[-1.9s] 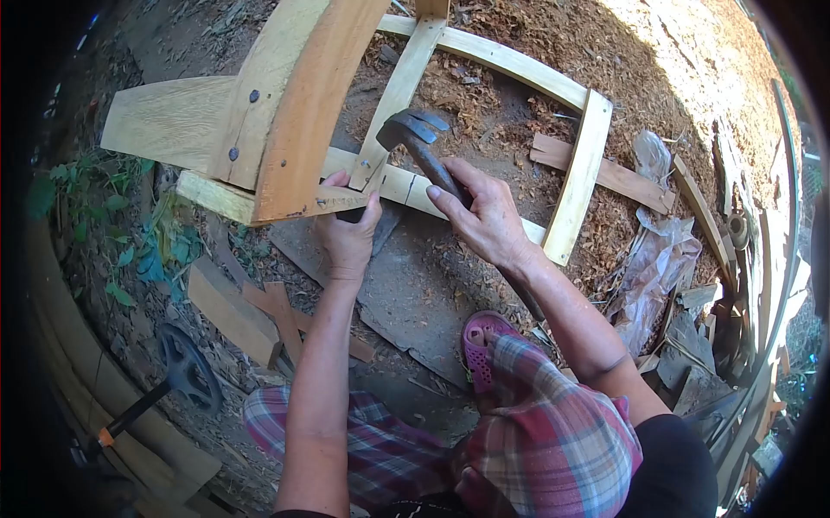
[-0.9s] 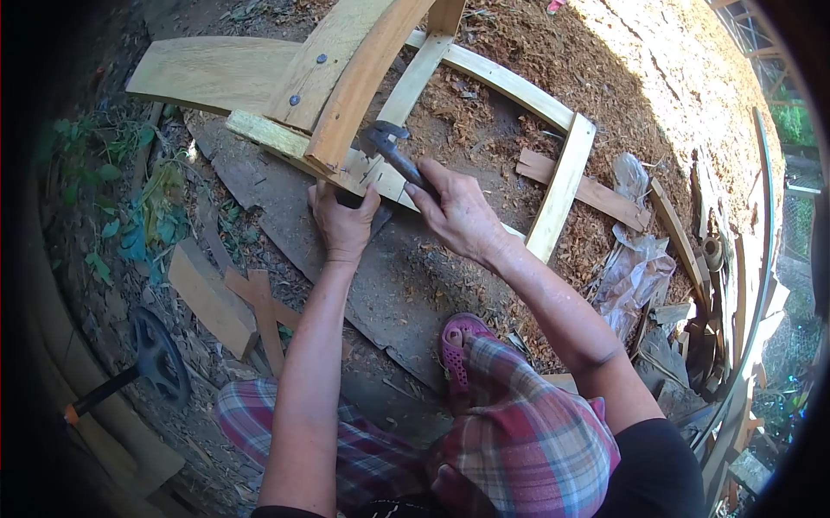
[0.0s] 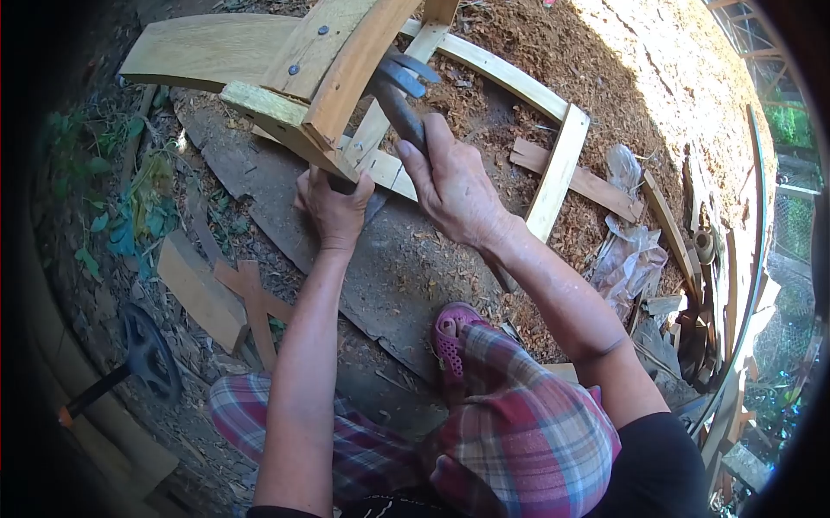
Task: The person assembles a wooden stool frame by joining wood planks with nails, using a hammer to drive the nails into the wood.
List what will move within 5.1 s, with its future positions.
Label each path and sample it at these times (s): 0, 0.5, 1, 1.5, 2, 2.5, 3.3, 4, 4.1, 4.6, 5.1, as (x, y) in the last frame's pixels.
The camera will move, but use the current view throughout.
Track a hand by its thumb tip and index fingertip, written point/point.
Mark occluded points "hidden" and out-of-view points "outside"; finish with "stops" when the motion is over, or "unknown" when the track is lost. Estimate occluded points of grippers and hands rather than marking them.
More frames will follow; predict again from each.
claw hammer: (418, 140) (403, 152) (449, 164) (454, 207) (446, 215) (409, 160) (386, 180) (389, 176) (391, 154) (388, 179) (418, 164)
wooden stool frame: (376, 106) (374, 97) (370, 95) (371, 109) (372, 123) (367, 115) stops
left hand: (369, 176)/(340, 159) (368, 174)/(336, 159) (364, 178)/(338, 161) (356, 192)/(332, 176) (356, 191)/(326, 177) (357, 189)/(332, 181) stops
right hand: (401, 159)/(423, 154) (398, 163)/(422, 158) (427, 173)/(447, 167) (432, 211)/(447, 206) (425, 213)/(442, 213) (393, 176)/(416, 174) (381, 186)/(405, 176) (384, 186)/(408, 178) (381, 169)/(407, 164) (385, 187)/(404, 175) (396, 179)/(418, 170)

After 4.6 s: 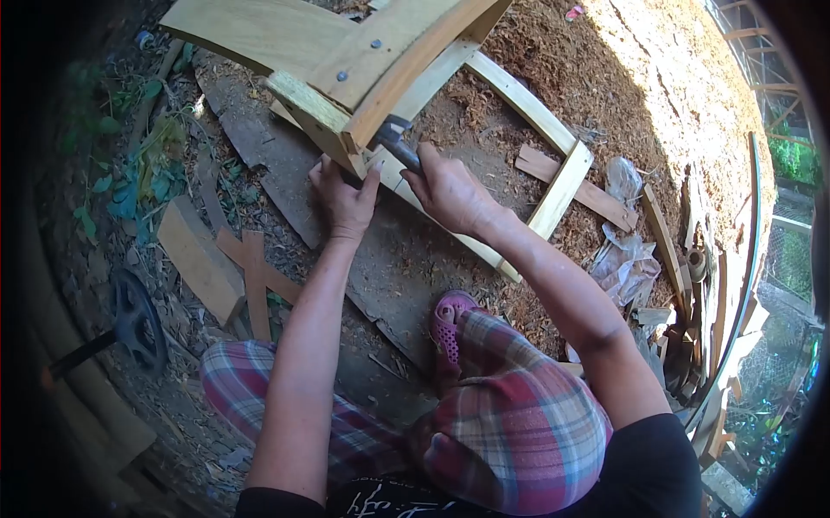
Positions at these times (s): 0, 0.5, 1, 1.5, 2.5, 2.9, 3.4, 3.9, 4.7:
claw hammer: (411, 159) (443, 147) (417, 152) (426, 154) (406, 162) (414, 150) (411, 167) (412, 149) (399, 167)
right hand: (408, 166)/(426, 158) (422, 158)/(442, 153) (415, 169)/(433, 160) (416, 177)/(433, 167) (403, 174)/(419, 164) (410, 169)/(426, 159) (409, 180)/(425, 171) (404, 178)/(420, 171) (403, 184)/(415, 173)

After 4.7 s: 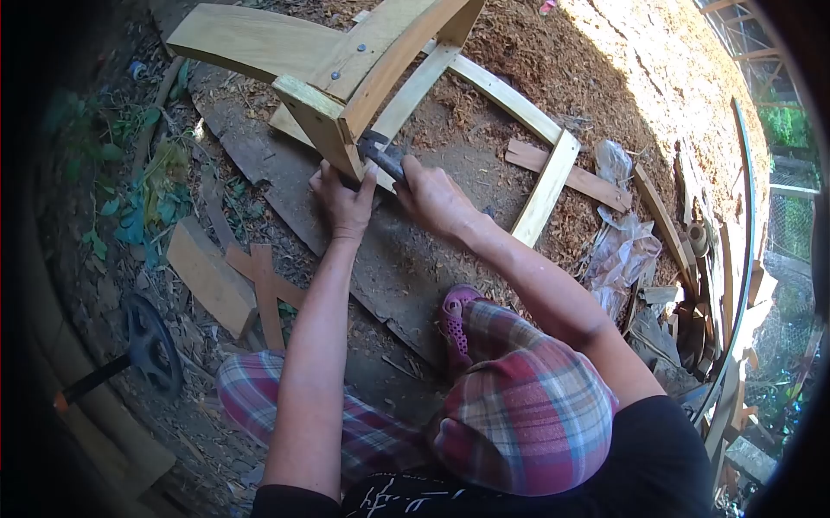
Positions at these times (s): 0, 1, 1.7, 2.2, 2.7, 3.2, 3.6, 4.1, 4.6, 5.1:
claw hammer: (394, 168) (405, 149) (412, 149) (396, 159) (397, 164) (395, 149) (402, 157) (405, 146) (400, 164) (396, 142)
right hand: (399, 184)/(410, 173) (409, 172)/(418, 163) (411, 177)/(417, 164) (417, 178)/(413, 162) (413, 183)/(414, 166) (409, 175)/(409, 159) (416, 184)/(416, 167) (422, 168)/(421, 153) (416, 183)/(416, 166) (415, 177)/(412, 162)

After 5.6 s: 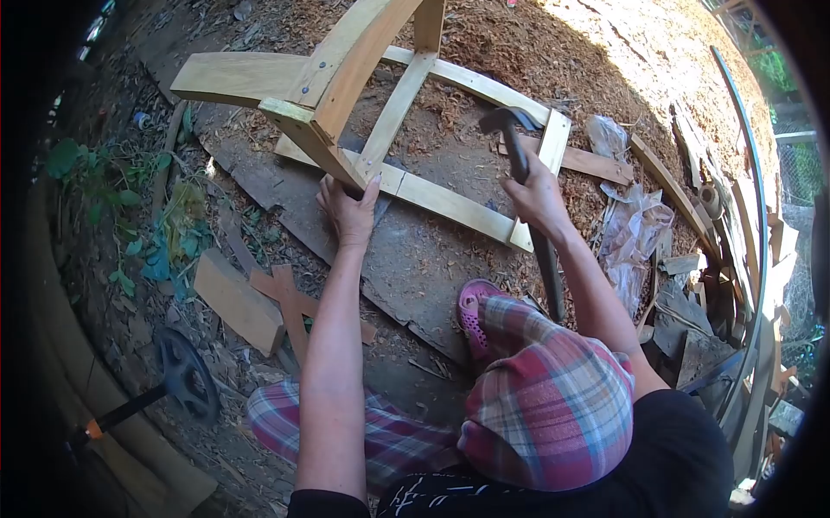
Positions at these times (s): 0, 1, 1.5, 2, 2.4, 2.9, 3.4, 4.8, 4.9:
claw hammer: (529, 194) (600, 224) (593, 239) stops
wooden stool frame: (370, 106) (361, 109) (361, 109) (361, 109) (361, 109) (377, 117) (388, 116) (365, 116) (368, 109)
small metal nail: hidden (277, 184) (272, 182) (386, 230) (402, 219) (421, 176) hidden hidden hidden
left hand: (380, 181)/(347, 166) (274, 186)/(269, 185) (272, 183)/(268, 180) (382, 232)/(370, 220) (393, 227)/(370, 210) (374, 182)/(341, 166) (372, 185)/(347, 167) (340, 193)/(329, 149) (344, 191)/(342, 145)
right hand: (505, 181)/(514, 167) (600, 200)/(622, 199) (470, 195)/(469, 187) (389, 229)/(390, 226) (406, 215)/(410, 216) (425, 178)/(428, 176) (404, 119)/(402, 107) (438, 173)/(444, 168) (439, 170)/(446, 166)

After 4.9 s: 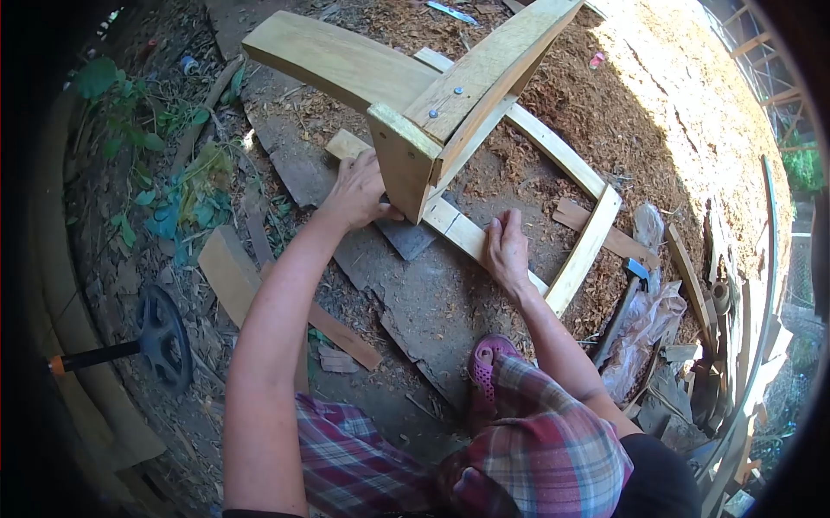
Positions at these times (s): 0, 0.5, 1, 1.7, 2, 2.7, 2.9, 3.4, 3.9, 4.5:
wooden stool frame: (454, 142) (497, 137) (564, 58) (547, 55) (546, 51) (594, 55) (584, 44) (627, 54) (637, 80) (670, 41)
small metal nail: hidden hidden hidden outside outside outside outside outside outside (615, 41)
left hand: (393, 214)/(403, 166) (406, 248)/(411, 195) (538, 63)/(506, 39) (521, 107)/(526, 45) (521, 92)/(523, 36) (536, 106)/(548, 63) (531, 107)/(532, 43) (525, 109)/(575, 78) (551, 105)/(555, 63) (537, 99)/(564, 70)
right hand: (494, 221)/(501, 218) (540, 235)/(547, 233) (626, 116)/(625, 126) outside outside outside outside outside outside (632, 30)/(633, 22)

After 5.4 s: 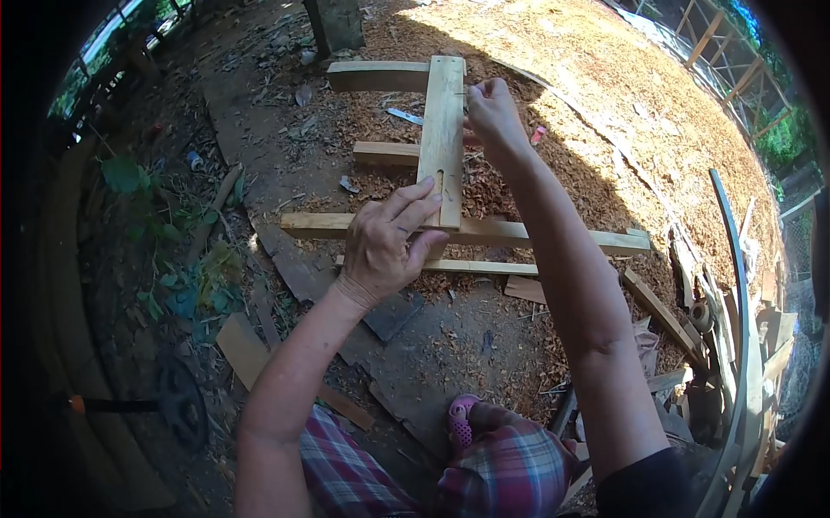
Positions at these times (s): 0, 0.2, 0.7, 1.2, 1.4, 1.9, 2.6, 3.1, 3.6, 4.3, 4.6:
wooden stool frame: (438, 181) (442, 177) (440, 179) (441, 178) (439, 178) (434, 181) (442, 186) (446, 188) (475, 186) (446, 187) (440, 193)
small metal nail: (462, 93) (462, 97) (461, 109) (461, 123) (461, 130) (441, 199) (444, 203) (447, 208) (439, 216) (429, 237) (430, 242)
left hand: (439, 237)/(440, 204) (444, 238)/(438, 201) (444, 238)/(440, 202) (441, 236)/(435, 204) (440, 234)/(435, 204) (445, 236)/(439, 204) (447, 220)/(446, 207) (446, 218)/(447, 207) (443, 223)/(444, 214) (435, 241)/(436, 229) (437, 245)/(434, 238)
right hand: (466, 86)/(472, 94) (459, 88)/(468, 83) (453, 90)/(469, 85) (456, 87)/(468, 85) (471, 125)/(477, 123) (457, 206)/(453, 197) (454, 208)/(464, 203) (465, 206)/(473, 196) (519, 227)/(522, 214) (450, 239)/(447, 213) (449, 239)/(451, 213)

